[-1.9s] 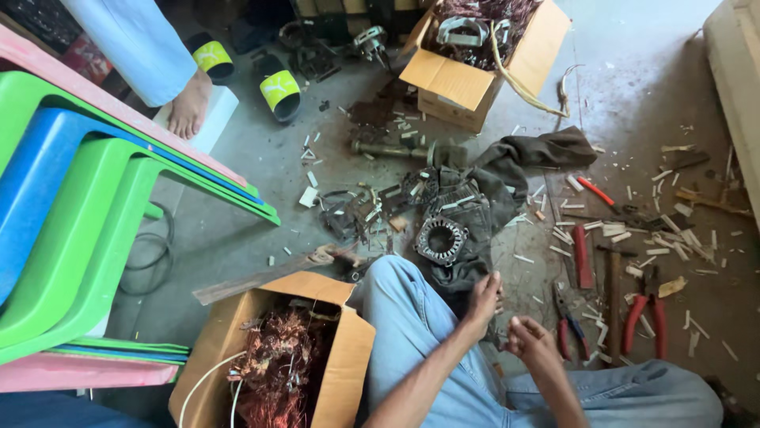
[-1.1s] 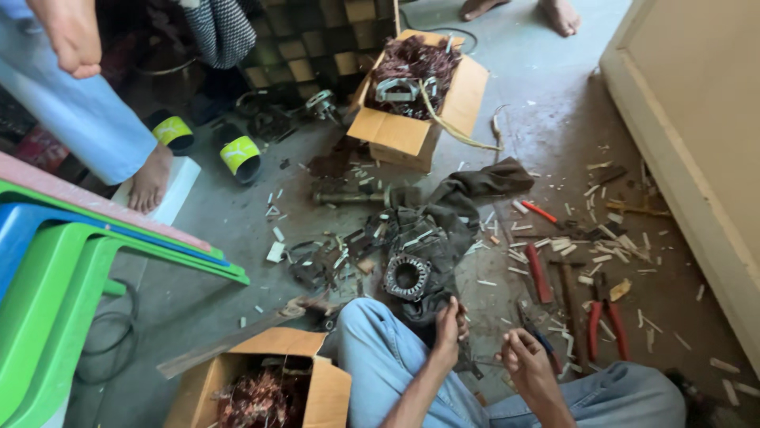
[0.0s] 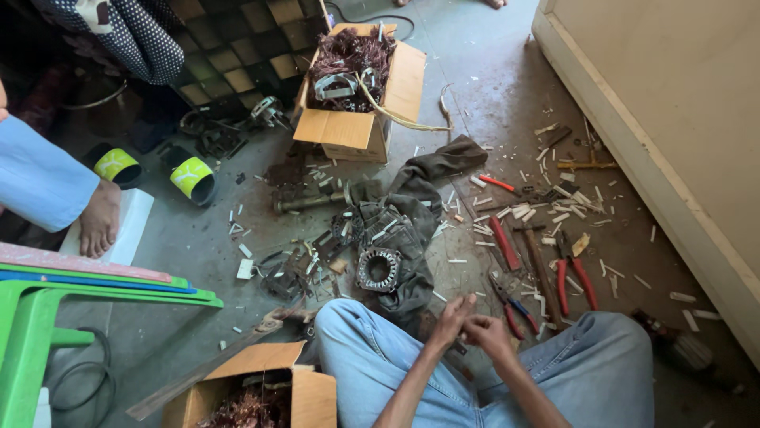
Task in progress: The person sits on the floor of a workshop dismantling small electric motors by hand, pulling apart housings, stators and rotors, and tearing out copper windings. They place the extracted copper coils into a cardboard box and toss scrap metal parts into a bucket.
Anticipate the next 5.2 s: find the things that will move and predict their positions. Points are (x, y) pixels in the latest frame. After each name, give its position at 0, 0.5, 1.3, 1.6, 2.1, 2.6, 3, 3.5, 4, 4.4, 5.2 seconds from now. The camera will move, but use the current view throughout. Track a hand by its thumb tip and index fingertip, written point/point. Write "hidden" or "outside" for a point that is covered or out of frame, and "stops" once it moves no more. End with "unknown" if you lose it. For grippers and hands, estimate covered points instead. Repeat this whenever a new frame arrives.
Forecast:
small bunch of thin copper wire strands: (464, 319) (458, 328) (426, 304) (435, 306) (463, 322) (436, 313) (432, 311) (432, 313) (455, 316) (450, 312) (427, 306)
left hand: (479, 293)/(473, 309) (455, 288)/(468, 312) (402, 284)/(425, 303) (417, 282)/(434, 303) (457, 296)/(478, 318) (423, 284)/(431, 306) (415, 283)/(424, 306) (412, 287)/(428, 305) (455, 296)/(457, 294) (448, 291)/(442, 301) (427, 292)/(422, 304)
right hand: (460, 315)/(455, 320) (456, 331)/(463, 342) (466, 310)/(475, 302) (483, 292)/(485, 294) (464, 315)/(464, 310) (485, 298)/(482, 291) (478, 321)/(474, 311) (491, 303)/(488, 303) (459, 324)/(454, 321) (453, 334)/(455, 322) (516, 306)/(519, 300)

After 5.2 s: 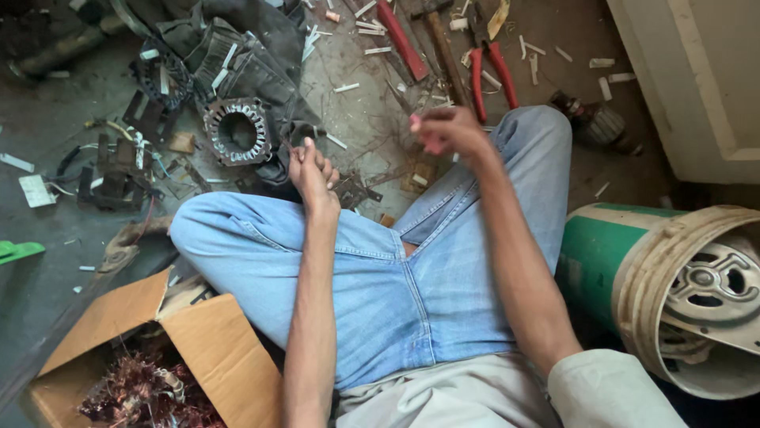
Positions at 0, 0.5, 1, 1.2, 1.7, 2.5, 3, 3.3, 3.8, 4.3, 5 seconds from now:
red and blue handled pliers: (418, 121) (484, 53) (487, 59) stops
small bunch of thin copper wire strands: (312, 157) (314, 155) (317, 156) (315, 153) (351, 158) (341, 156) (328, 159) (302, 155) (306, 153) (322, 159) (274, 177)
left hand: (306, 139)/(305, 156) (312, 137)/(311, 153) (316, 136)/(314, 154) (312, 136)/(316, 153) (364, 139)/(361, 137) (326, 129)/(343, 143) (310, 135)/(326, 146) (280, 136)/(298, 142) (285, 137)/(305, 134) (303, 136)/(333, 142) (217, 157)/(252, 170)
right hand: (416, 126)/(419, 117) (457, 74)/(477, 48) (396, 144)/(396, 136) (393, 138)/(397, 131) (362, 160)/(355, 155) (349, 179)/(356, 169) (353, 195)/(352, 193) (390, 119)/(386, 127) (375, 172)/(365, 162) (366, 150)/(364, 148) (354, 167)/(343, 160)

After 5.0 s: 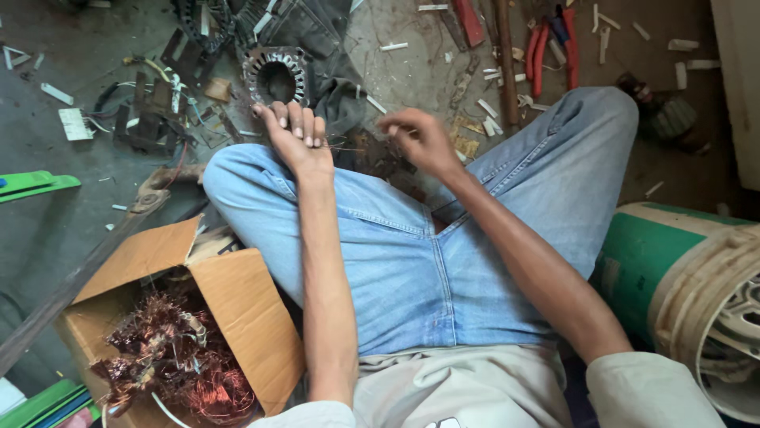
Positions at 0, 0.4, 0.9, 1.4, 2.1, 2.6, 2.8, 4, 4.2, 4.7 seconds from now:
small bunch of thin copper wire strands: (306, 133) (311, 135) (314, 138) (312, 136) (316, 137) (318, 137) (319, 136) (374, 137) (372, 138) (332, 118)
left hand: (251, 105)/(285, 122) (261, 105)/(291, 122) (267, 106)/(297, 125) (269, 105)/(297, 125) (273, 107)/(300, 126) (277, 106)/(302, 124) (278, 106)/(304, 125) (350, 106)/(368, 129) (342, 98)/(359, 125) (307, 84)/(326, 112)
right hand: (390, 132)/(380, 123) (381, 160)/(375, 153) (385, 159)/(385, 150) (411, 152)/(419, 113) (403, 171)/(391, 163) (409, 161)/(420, 151) (404, 174)/(415, 165) (388, 145)/(386, 153) (385, 154)/(388, 165) (421, 63)/(419, 58)

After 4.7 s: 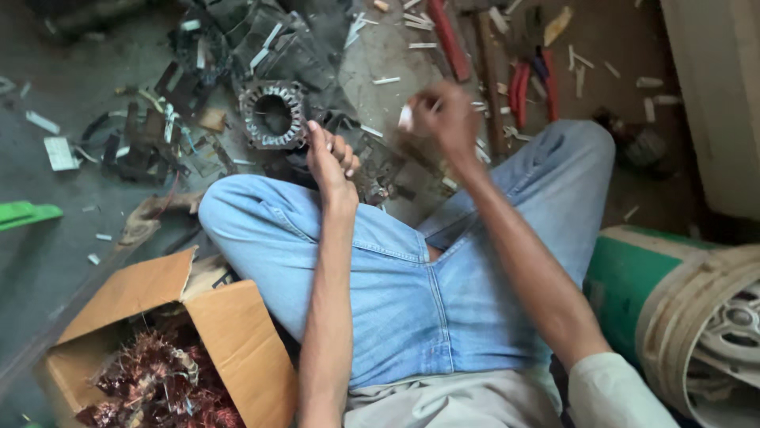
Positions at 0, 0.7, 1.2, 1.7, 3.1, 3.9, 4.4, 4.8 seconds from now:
small bunch of thin copper wire strands: (334, 153) (317, 137) (319, 129) (311, 134) (328, 137) (368, 153) (346, 147) (348, 149)
left hand: (309, 122)/(328, 148) (295, 109)/(312, 133) (301, 109)/(329, 110) (290, 110)/(307, 137) (311, 113)/(329, 141) (356, 127)/(369, 150) (332, 124)/(345, 148) (332, 127)/(345, 149)
right hand: (420, 102)/(418, 98) (347, 84)/(346, 77) (354, 98)/(355, 101) (342, 79)/(340, 74) (384, 111)/(388, 105) (376, 171)/(386, 140) (441, 155)/(449, 140) (447, 171)/(434, 150)

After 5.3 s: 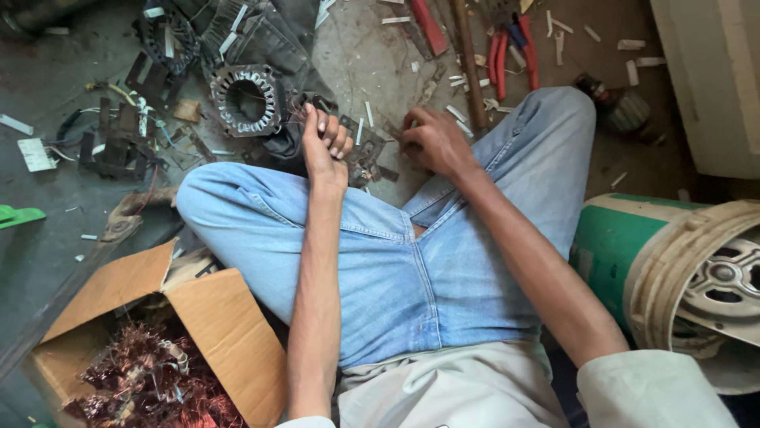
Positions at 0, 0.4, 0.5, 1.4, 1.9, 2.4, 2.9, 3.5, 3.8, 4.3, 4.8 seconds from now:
small bunch of thin copper wire strands: (322, 130) (325, 130) (327, 130) (340, 141) (318, 129) (316, 118) (316, 112) (317, 114) (313, 121) (331, 135) (325, 137)
right hand: (410, 155)/(404, 146) (406, 128)/(409, 121) (404, 125)/(406, 122) (367, 157)/(365, 153) (383, 79)/(385, 75) (377, 38)/(384, 29) (376, 30)/(382, 28) (358, 39)/(364, 31) (349, 58)/(358, 54) (342, 165)/(329, 145) (429, 101)/(429, 87)

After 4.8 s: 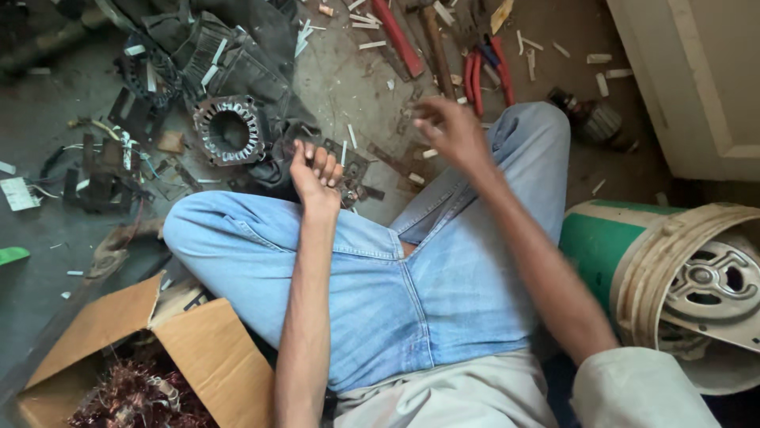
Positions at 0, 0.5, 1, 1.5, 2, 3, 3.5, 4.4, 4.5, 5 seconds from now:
small bunch of thin copper wire strands: (312, 164) (299, 164) (300, 163) (302, 163) (306, 165) (339, 179) (310, 161) (312, 164) (314, 164) (336, 170)
left hand: (295, 139)/(309, 155) (278, 137)/(296, 153) (281, 140)/(299, 156) (286, 140)/(303, 156) (287, 140)/(304, 156) (319, 144)/(332, 163) (291, 136)/(308, 156) (293, 136)/(310, 155) (295, 137)/(312, 156) (319, 137)/(333, 159)
right hand: (412, 126)/(411, 112) (417, 137)/(422, 128) (413, 142)/(417, 134) (411, 158)/(410, 146) (409, 160)/(406, 151) (360, 205)/(347, 193) (435, 141)/(428, 129) (401, 160)/(399, 148) (405, 162)/(403, 153) (344, 190)/(343, 181)

